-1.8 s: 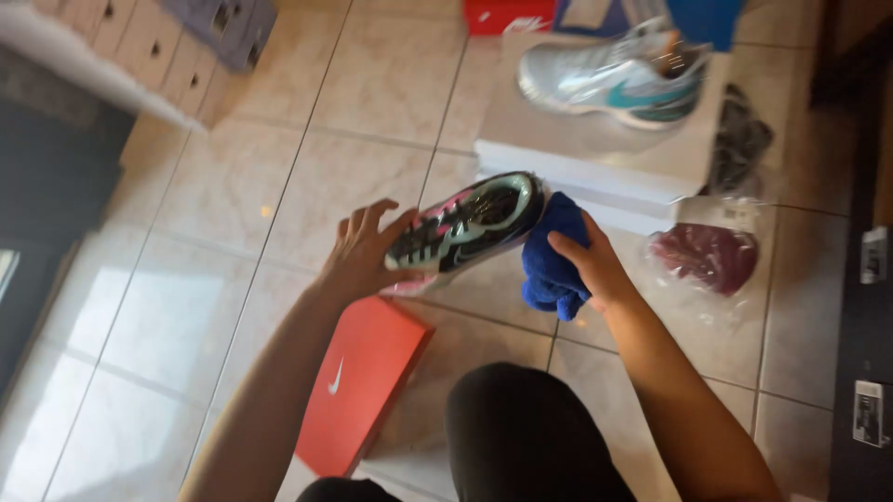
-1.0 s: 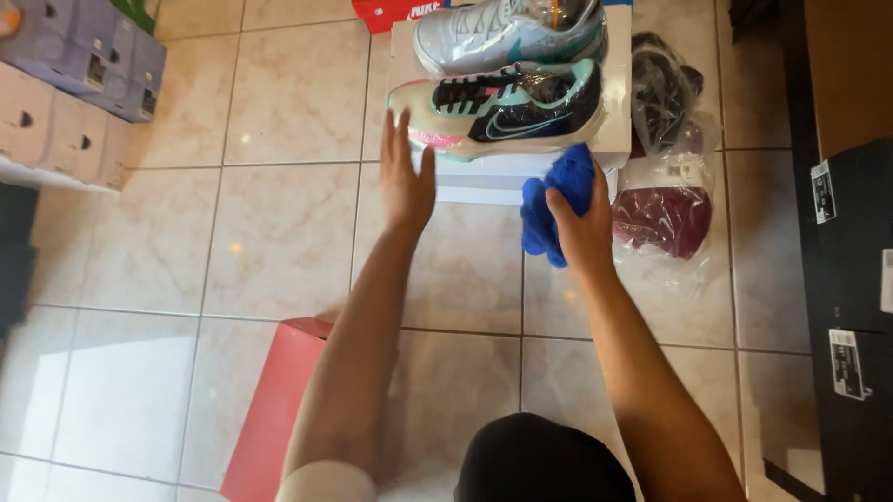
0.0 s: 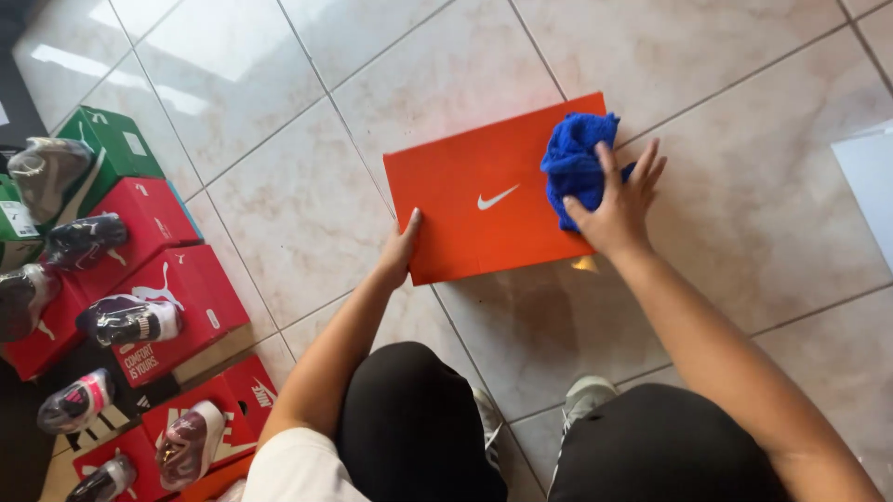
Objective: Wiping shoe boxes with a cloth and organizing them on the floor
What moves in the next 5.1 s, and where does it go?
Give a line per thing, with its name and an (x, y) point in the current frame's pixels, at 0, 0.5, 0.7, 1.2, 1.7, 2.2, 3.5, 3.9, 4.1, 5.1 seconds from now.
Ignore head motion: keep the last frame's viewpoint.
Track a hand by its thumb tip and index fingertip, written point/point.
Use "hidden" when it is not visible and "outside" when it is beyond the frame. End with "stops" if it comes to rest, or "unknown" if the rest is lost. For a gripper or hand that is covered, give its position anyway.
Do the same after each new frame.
blue cloth: (579, 165) (804, 278) (880, 435) outside (734, 327) (802, 240) outside outside outside (864, 470)
orange Nike shoe box: (495, 192) (714, 227) (820, 351) outside (884, 411) (872, 391) outside outside outside outside
left hand: (416, 209)/(408, 209) (555, 182)/(541, 179) (682, 248)/(654, 237) (721, 276)/(701, 232) (718, 261)/(721, 239) (709, 266)/(706, 245) (704, 268)/(702, 241) (716, 272)/(707, 247) stops
right hand: (567, 202)/(599, 144) (779, 284)/(812, 268) (853, 431)/(873, 427) (856, 464)/outside (675, 343)/(688, 310) (736, 230)/(778, 197) (813, 326)/(882, 305) (840, 430)/outside (839, 353)/outside (794, 434)/(883, 451)

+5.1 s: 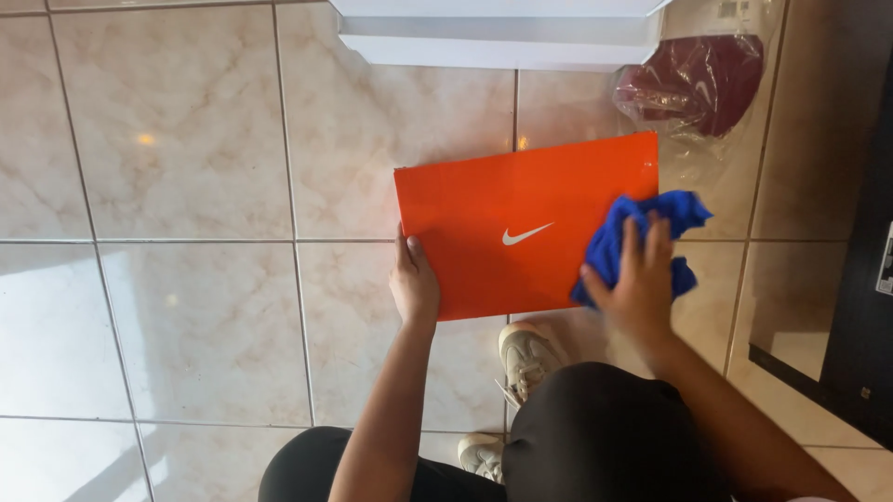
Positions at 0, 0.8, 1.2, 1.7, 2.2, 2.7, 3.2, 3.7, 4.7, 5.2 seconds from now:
blue cloth: (635, 244) (659, 252) (666, 262) (644, 257) (540, 308) (570, 170) (600, 266) (587, 214) (587, 226) (512, 285)
orange Nike shoe box: (527, 229) (530, 221) (530, 223) (526, 209) (493, 183) (486, 195) (458, 224) (458, 201) (455, 223) (452, 210)
left hand: (412, 237)/(404, 220) (417, 230)/(400, 209) (415, 233)/(398, 211) (427, 268)/(374, 235) (425, 237)/(405, 217) (415, 251)/(397, 232) (459, 319)/(462, 321) (480, 291)/(487, 238) (443, 236)/(407, 190) (405, 222)/(365, 211)
right hand: (584, 267)/(627, 220) (631, 214)/(643, 208) (664, 216)/(672, 213) (685, 214)/(654, 212) (543, 278)/(538, 265) (575, 131)/(563, 116) (624, 241)/(616, 237) (597, 197)/(586, 196) (607, 198)/(591, 195) (506, 261)/(504, 277)

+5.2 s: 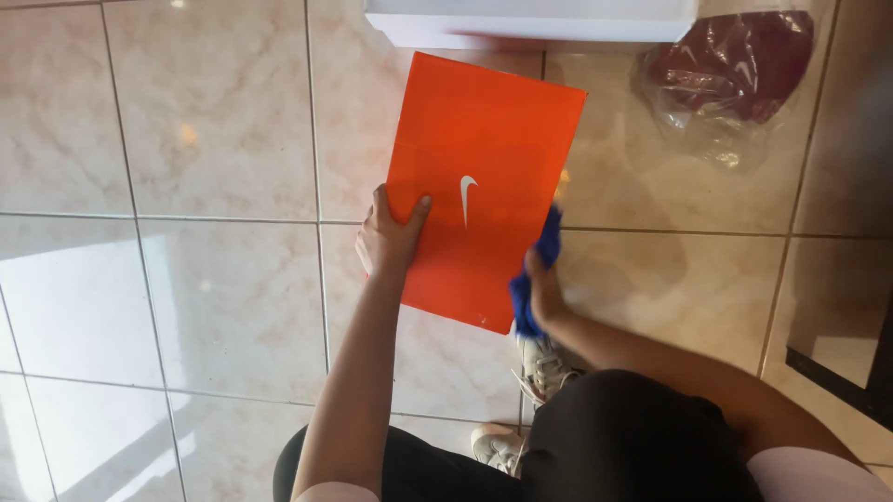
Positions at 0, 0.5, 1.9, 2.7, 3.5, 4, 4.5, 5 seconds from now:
blue cloth: (536, 272) (546, 143) (501, 247) (637, 284) (757, 191) (658, 256) (603, 261) (725, 204)
orange Nike shoe box: (479, 192) (472, 184) (540, 191) (561, 218) (580, 196) (548, 208) (551, 206) (560, 213)
left hand: (431, 201)/(392, 190) (436, 202)/(394, 194) (521, 268)/(504, 217) (636, 182)/(627, 109) (799, 249)/(845, 178) (644, 317)/(682, 263) (585, 305)/(613, 258) (761, 281)/(793, 205)
right hand: (532, 247)/(528, 264) (535, 168)/(556, 121) (573, 207)/(616, 148) (876, 246)/(774, 129) (813, 233)/(776, 211) (750, 238)/(724, 218) (763, 234)/(747, 221) (780, 233)/(749, 207)

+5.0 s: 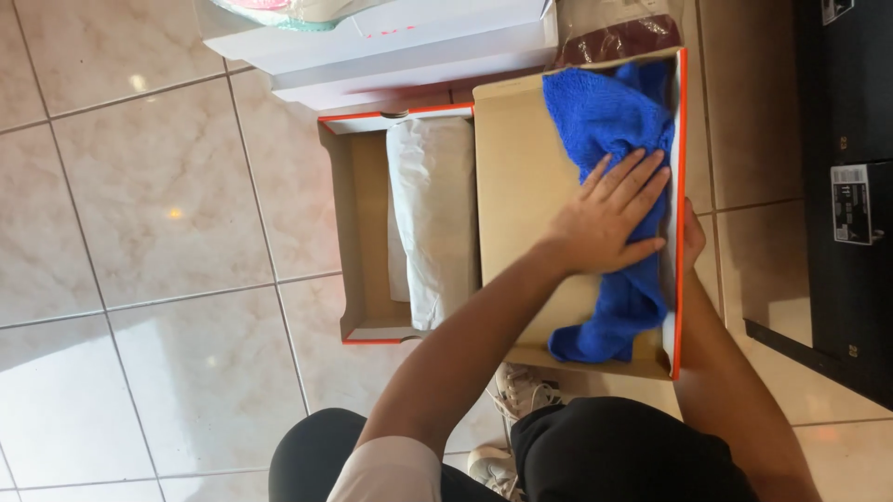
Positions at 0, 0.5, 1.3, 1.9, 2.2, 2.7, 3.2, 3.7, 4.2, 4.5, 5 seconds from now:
blue cloth: (618, 181) (588, 205) (449, 247) (331, 300) (331, 263) (324, 260) (358, 310) (365, 314) (363, 305) (335, 336) outside
orange Nike shoe box: (500, 223) (503, 209) (508, 204) (452, 191) (448, 190) (447, 204) (472, 211) (477, 209) (477, 202) (478, 209) (552, 77)
left hand: (670, 243)/(671, 169) (591, 303)/(614, 226) (411, 226)/(415, 213) (343, 239)/(325, 219) (333, 206)/(293, 176) (312, 203)/(303, 191) (371, 257)/(354, 231) (386, 254)/(374, 232) (380, 247)/(369, 227) (356, 266)/(354, 244) (192, 258)/(208, 223)
right hand: (695, 197)/(661, 180) (701, 181)/(683, 182) (601, 156)/(587, 95) (395, 265)/(382, 200) (412, 272)/(370, 221) (593, 203)/(633, 172) (588, 189)/(613, 162) (568, 187)/(574, 188) (579, 176)/(600, 166) (608, 174)/(611, 163) outside

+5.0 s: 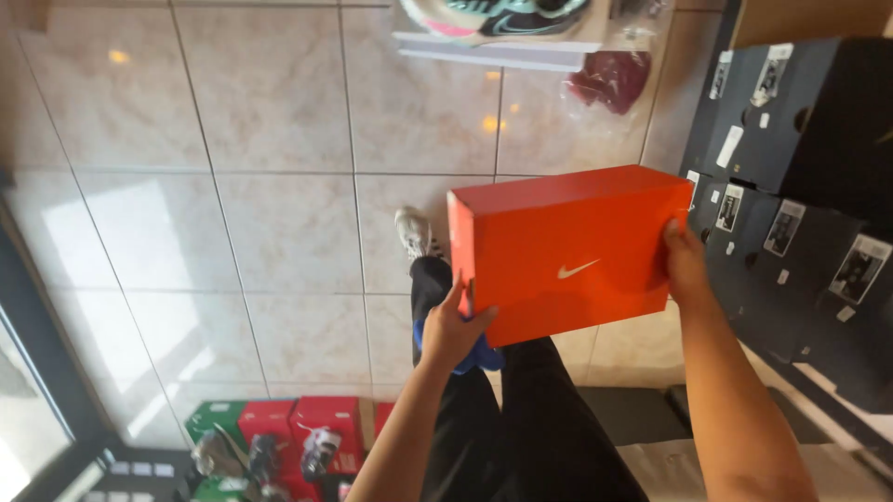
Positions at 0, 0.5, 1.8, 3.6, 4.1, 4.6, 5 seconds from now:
blue cloth: (467, 351) (412, 335) (837, 113) (823, 139) (790, 108) (480, 9) (393, 41)
orange Nike shoe box: (569, 254) (575, 249) outside outside outside (854, 78) (854, 78)
black, pink and mint sneaker: (495, 17) (495, 17) (495, 17) (495, 17) (495, 17) (495, 17) (476, 9)
left hand: (499, 313)/(463, 280) (473, 314)/(441, 270) outside/(844, 36) outside (821, 63)/(801, 48) outside outside
right hand: (671, 218)/(670, 217) (680, 214)/(662, 218) outside unknown

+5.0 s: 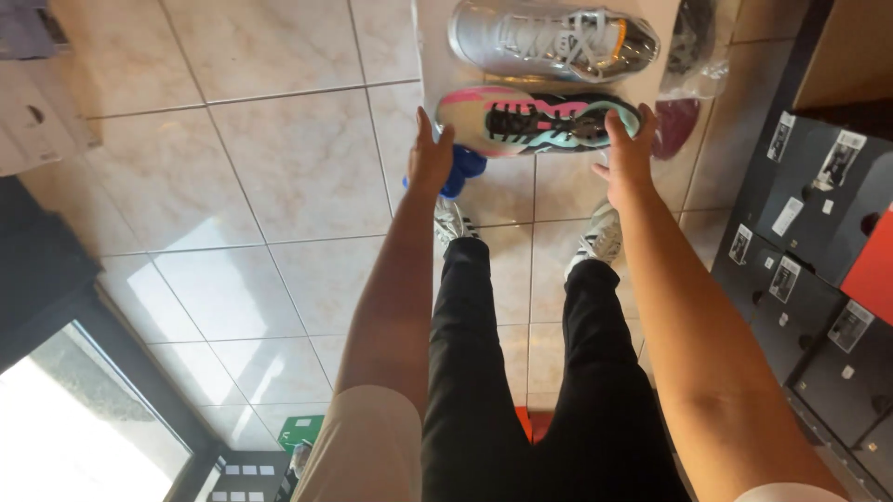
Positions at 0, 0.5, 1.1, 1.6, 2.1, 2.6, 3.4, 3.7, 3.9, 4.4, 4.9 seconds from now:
blue cloth: (459, 167) (542, 235) outside outside outside (647, 189) (638, 24) (639, 28) (627, 16) (615, 0) (557, 75)
black, pink and mint sneaker: (537, 123) (666, 182) outside outside outside hidden hidden hidden hidden hidden hidden
grey and teal sneaker: (554, 42) (554, 42) (554, 42) (554, 42) (554, 42) (554, 42) (554, 45) (542, 87) (537, 97) (530, 74) (477, 62)
left hand: (455, 131)/(425, 114) (527, 183)/(521, 181) outside outside outside (632, 193)/(652, 165) (550, 108)/(499, 51) (578, 134)/(514, 74) (581, 125)/(512, 61) (578, 102)/(509, 32) (447, 62)/(474, 26)
right hand: (611, 111)/(647, 111) (783, 161)/(830, 146) outside outside outside (673, 187)/(699, 163) (626, 47)/outside (629, 43)/outside (619, 35)/outside (617, 15)/outside (544, 174)/(547, 100)

